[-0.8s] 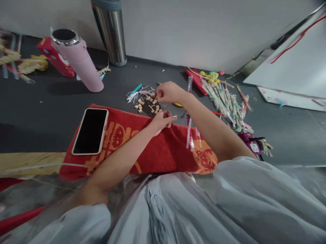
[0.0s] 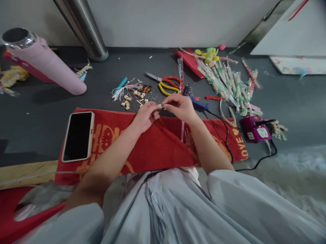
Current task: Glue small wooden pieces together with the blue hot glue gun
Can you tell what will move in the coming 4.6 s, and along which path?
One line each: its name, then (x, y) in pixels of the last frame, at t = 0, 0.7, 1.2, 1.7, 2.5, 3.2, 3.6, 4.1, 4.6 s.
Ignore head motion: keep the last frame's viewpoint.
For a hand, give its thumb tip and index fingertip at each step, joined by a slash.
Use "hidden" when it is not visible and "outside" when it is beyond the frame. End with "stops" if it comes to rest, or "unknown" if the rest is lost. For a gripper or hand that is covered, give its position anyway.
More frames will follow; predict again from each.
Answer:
small pale wooden piece with a short stick: (161, 106) (161, 106) (161, 106) (162, 106) (165, 102) (169, 97) stops
left hand: (160, 106)/(155, 106) (160, 106)/(155, 106) (162, 106)/(154, 106) (164, 108)/(156, 106) (163, 101)/(159, 102) (165, 103)/(159, 104) (163, 104)/(156, 105) (160, 98)/(158, 100) (164, 106)/(158, 105)
right hand: (163, 105)/(162, 106) (162, 106)/(161, 104) (161, 106)/(162, 108) (161, 106)/(163, 109) (162, 104)/(160, 103) (169, 100)/(162, 98) (170, 99)/(163, 99) (169, 101)/(162, 101) (168, 102)/(163, 101)

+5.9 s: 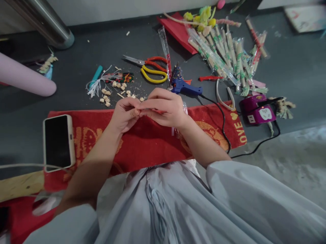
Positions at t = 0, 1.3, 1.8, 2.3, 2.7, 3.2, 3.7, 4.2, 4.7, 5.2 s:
left hand: (148, 101)/(136, 109) (142, 112)/(136, 115) (142, 113)/(136, 114) (142, 113)/(136, 115) (140, 113)/(136, 116) (140, 114)/(136, 116) (141, 109)/(135, 109) (141, 110)/(143, 110) (141, 112)/(143, 111) (149, 122)/(144, 120)
right hand: (141, 111)/(133, 108) (144, 114)/(135, 114) (145, 116)/(135, 113) (144, 115)/(137, 112) (144, 117)/(135, 113) (145, 116)/(136, 114) (141, 113)/(137, 105) (149, 98)/(146, 100) (146, 99)/(144, 100) (140, 122)/(139, 120)

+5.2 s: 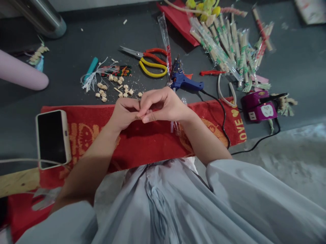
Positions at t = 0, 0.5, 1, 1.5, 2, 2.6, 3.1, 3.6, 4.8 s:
left hand: (147, 118)/(143, 117) (153, 118)/(144, 118) (150, 115)/(141, 121) (144, 115)/(139, 121) (130, 95)/(140, 110) (136, 85)/(138, 90) (141, 88)/(141, 87) (142, 94)/(141, 92) (122, 77)/(147, 89)
right hand: (138, 118)/(137, 116) (143, 122)/(140, 118) (140, 119)/(138, 116) (139, 115)/(131, 111) (142, 97)/(133, 99) (154, 69)/(149, 78) (145, 83)/(144, 85) (140, 90)/(141, 93) (144, 86)/(139, 86)

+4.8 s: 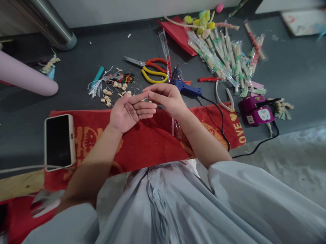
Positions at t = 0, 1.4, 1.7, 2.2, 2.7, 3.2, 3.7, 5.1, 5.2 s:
small pale wooden piece with a short stick: hidden (151, 102) (149, 100) (144, 94) (142, 98) (144, 99) stops
left hand: (126, 84)/(149, 95) (128, 84)/(134, 90) (135, 87)/(138, 94) (142, 92)/(142, 97) (144, 92)/(139, 99) (147, 96)/(142, 101) (147, 98)/(142, 102) (147, 95)/(142, 105) (148, 95)/(143, 106)
right hand: (146, 92)/(141, 92) (154, 104)/(149, 103) (153, 103)/(151, 103) (144, 93)/(139, 91) (141, 97)/(138, 95) (141, 101)/(140, 98) (143, 100)/(140, 96) (142, 102)/(141, 97) (141, 103)/(141, 97)

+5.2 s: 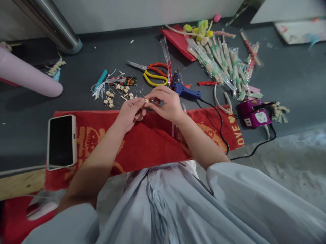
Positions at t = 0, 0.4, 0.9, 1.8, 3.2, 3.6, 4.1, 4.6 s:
left hand: (150, 97)/(144, 107) (149, 100)/(144, 110) (149, 96)/(146, 110) (115, 79)/(124, 94) (129, 108)/(134, 94) (123, 107)/(126, 94) (128, 108)/(133, 101) (121, 106)/(125, 96)
right hand: (143, 105)/(143, 99) (144, 107)/(144, 100) (146, 101)/(146, 98) (147, 104)/(145, 104) stops

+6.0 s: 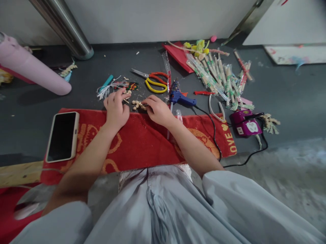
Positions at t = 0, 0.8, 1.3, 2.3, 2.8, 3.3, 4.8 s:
left hand: (125, 107)/(127, 88) (129, 106)/(127, 85) (124, 103)/(119, 82) (106, 104)/(108, 89) unknown

